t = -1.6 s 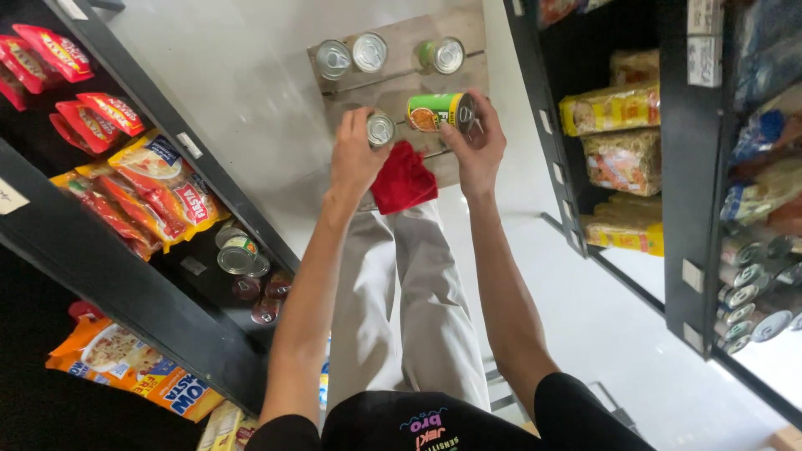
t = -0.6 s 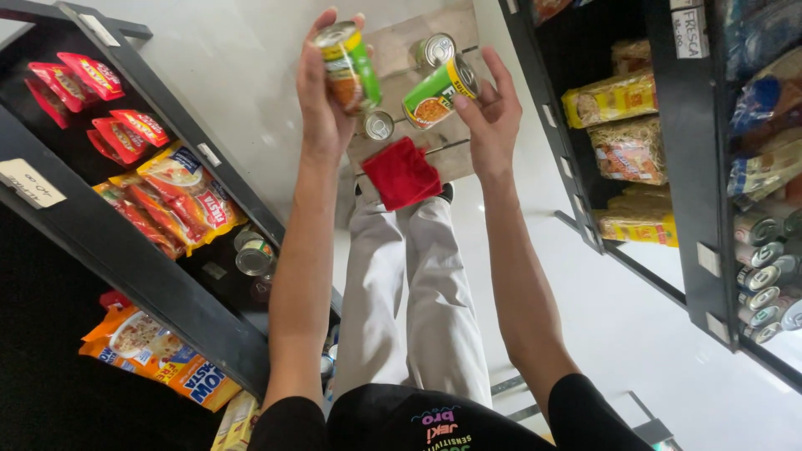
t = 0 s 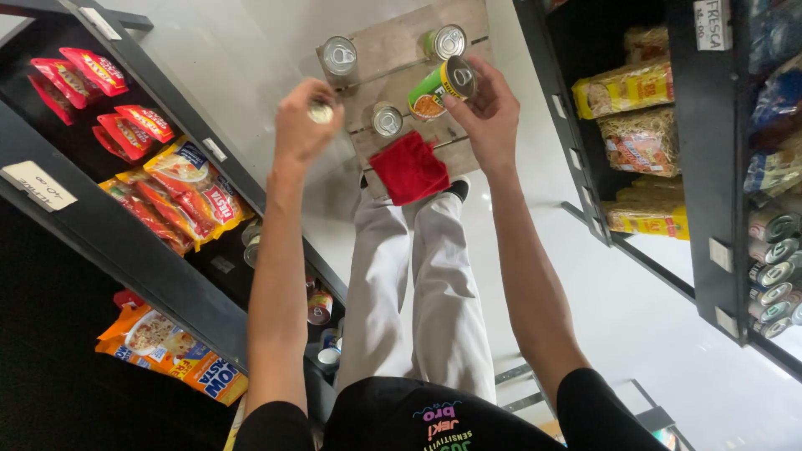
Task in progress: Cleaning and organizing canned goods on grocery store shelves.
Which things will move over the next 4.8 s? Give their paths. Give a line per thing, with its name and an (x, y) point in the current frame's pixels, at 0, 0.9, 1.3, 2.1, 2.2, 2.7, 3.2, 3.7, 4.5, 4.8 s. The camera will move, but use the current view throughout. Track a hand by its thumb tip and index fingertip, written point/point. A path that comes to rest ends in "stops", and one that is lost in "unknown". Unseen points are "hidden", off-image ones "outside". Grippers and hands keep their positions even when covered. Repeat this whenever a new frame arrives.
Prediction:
green and yellow tuna can: (442, 89) (598, 78) outside hidden hidden hidden hidden outside hidden hidden
green and yellow tuna can: (321, 113) (489, 125) outside hidden hidden hidden hidden hidden hidden hidden
green and yellow tuna can: (338, 59) (523, 64) outside hidden hidden hidden hidden hidden hidden hidden
left hand: (337, 109)/(334, 95) (520, 128)/(541, 107) outside unknown
right hand: (444, 104)/(467, 59) (564, 108)/(654, 56) outside unknown

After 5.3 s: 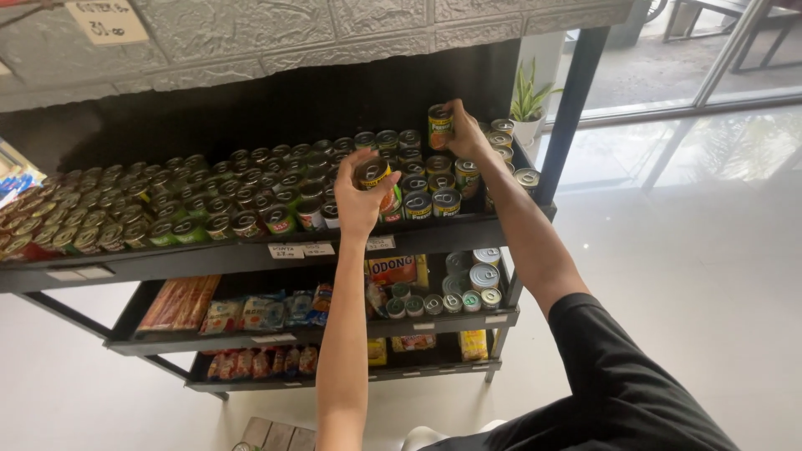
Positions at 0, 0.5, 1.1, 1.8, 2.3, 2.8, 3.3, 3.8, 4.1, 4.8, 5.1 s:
green and yellow tuna can: (378, 184) (406, 154) (399, 161) (396, 159) (423, 127) (430, 116) (426, 149) (420, 161) hidden hidden hidden
left hand: (400, 173)/(370, 151) (428, 149)/(401, 126) (414, 150)/(390, 142) (412, 151)/(387, 138) (431, 118)/(405, 102) (431, 136)/(417, 122) (426, 142)/(416, 135) (405, 158)/(402, 149) (320, 243)/(320, 233) outside outside
right hand: (437, 143)/(446, 112) (454, 150)/(437, 123) (437, 154)/(441, 150) (432, 153)/(427, 149) (413, 153)/(420, 115) (430, 132)/(441, 110) (425, 150)/(434, 151) (420, 156)/(416, 140) (351, 238)/(342, 220) outside outside

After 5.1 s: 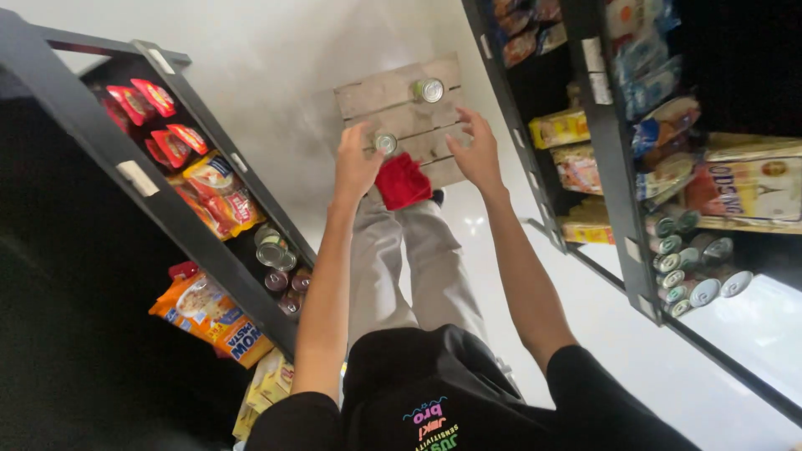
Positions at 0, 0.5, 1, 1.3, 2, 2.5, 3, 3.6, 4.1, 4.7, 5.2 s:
green and yellow tuna can: (427, 90) (429, 76) (431, 104) (448, 102) (602, 218) (744, 340) outside outside outside outside outside
green and yellow tuna can: (383, 144) (393, 129) (378, 119) (379, 134) (535, 180) (690, 293) outside outside outside outside outside
left hand: (385, 152)/(371, 122) (398, 139)/(389, 112) (374, 114)/(362, 105) (373, 117)/(372, 112) (556, 198)/(559, 157) (704, 312)/(717, 273) (793, 418)/outside outside outside outside outside
right hand: (446, 137)/(457, 105) (429, 93)/(433, 64) (431, 118)/(447, 90) (450, 107)/(462, 79) (616, 206)/(634, 193) (767, 335)/(780, 316) outside outside outside outside outside

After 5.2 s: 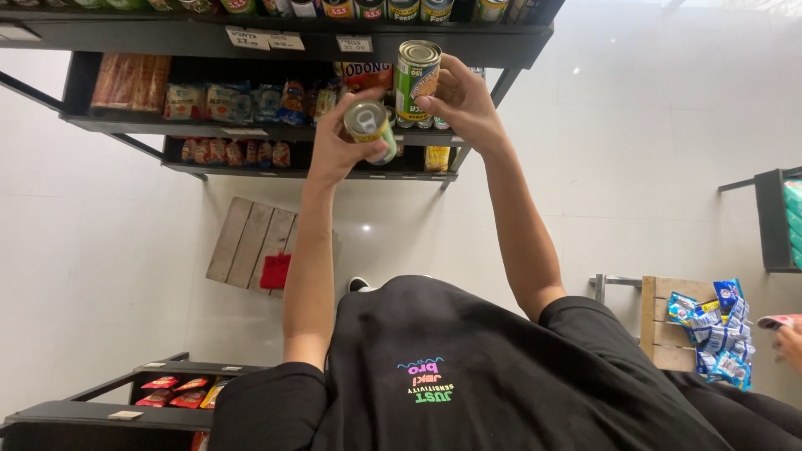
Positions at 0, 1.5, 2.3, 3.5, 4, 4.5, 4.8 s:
green and yellow tuna can: (417, 80) (396, 49) (408, 59) (382, 67) (395, 54) outside outside
green and yellow tuna can: (371, 130) (392, 91) (399, 88) (357, 87) (381, 78) outside outside
left hand: (390, 150)/(378, 94) (411, 98)/(387, 64) (412, 97)/(405, 58) (366, 100)/(374, 52) (398, 88)/(377, 25) (501, 9)/outside outside
right hand: (417, 108)/(420, 58) (433, 78)/(418, 24) (448, 73)/(427, 29) outside outside outside outside

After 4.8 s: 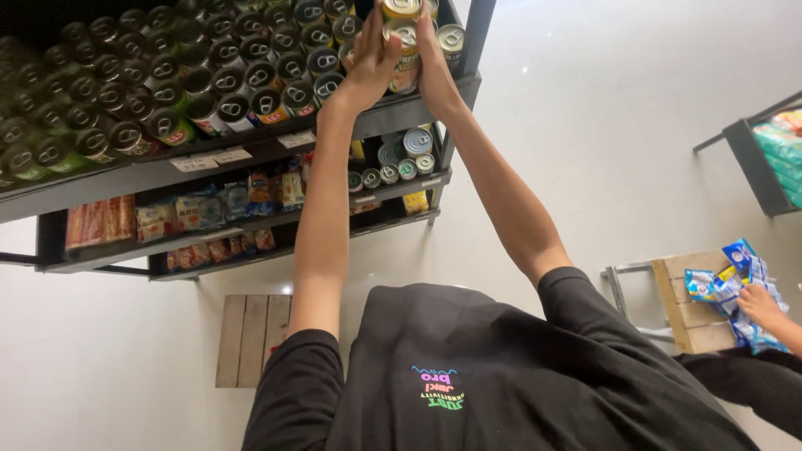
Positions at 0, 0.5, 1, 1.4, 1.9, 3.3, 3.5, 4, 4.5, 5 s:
green and yellow tuna can: (401, 10) (381, 21) stops
green and yellow tuna can: (402, 58) (385, 75) (389, 89) stops
left hand: (394, 43)/(380, 1) (368, 47)/(359, 16) (375, 47)/(362, 21) (383, 60)/(369, 42) (381, 71)/(365, 41) (379, 65)/(363, 41) stops
right hand: (425, 29)/outside (392, 53)/(399, 10) (389, 57)/(401, 17) (385, 64)/(384, 41) (382, 68)/(380, 46) (376, 72)/(372, 44) (377, 73)/(373, 46) (375, 76)/(370, 47) (376, 77)/(369, 48) (372, 63)/(368, 37)

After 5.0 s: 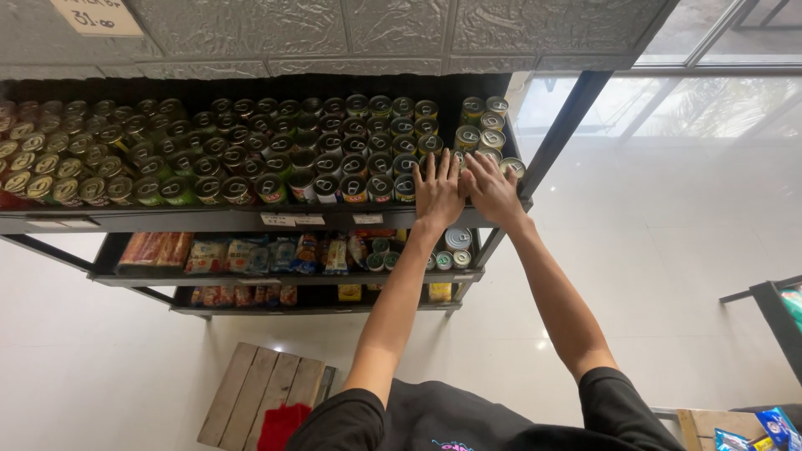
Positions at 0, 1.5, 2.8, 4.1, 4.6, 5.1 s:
green and yellow tuna can: (467, 139) (432, 204) (436, 283) (402, 276) (379, 315) (300, 417)
green Fresca can with silver lid: hidden (507, 196) (467, 256) (419, 247) (359, 287) (244, 427)
green and yellow can with pull tab: hidden (509, 178) (509, 178) (504, 186) (400, 272) (278, 399)
left hand: (468, 177)/(458, 156) (459, 209)/(428, 185) (448, 307)/(473, 265) (419, 301)/(428, 256) (402, 348)/(389, 305) outside/(275, 421)
right hand: (466, 173)/(467, 153) (503, 214)/(510, 190) (485, 243)/(488, 239) (502, 193)/(514, 186) (408, 287)/(405, 249) (288, 416)/(259, 389)

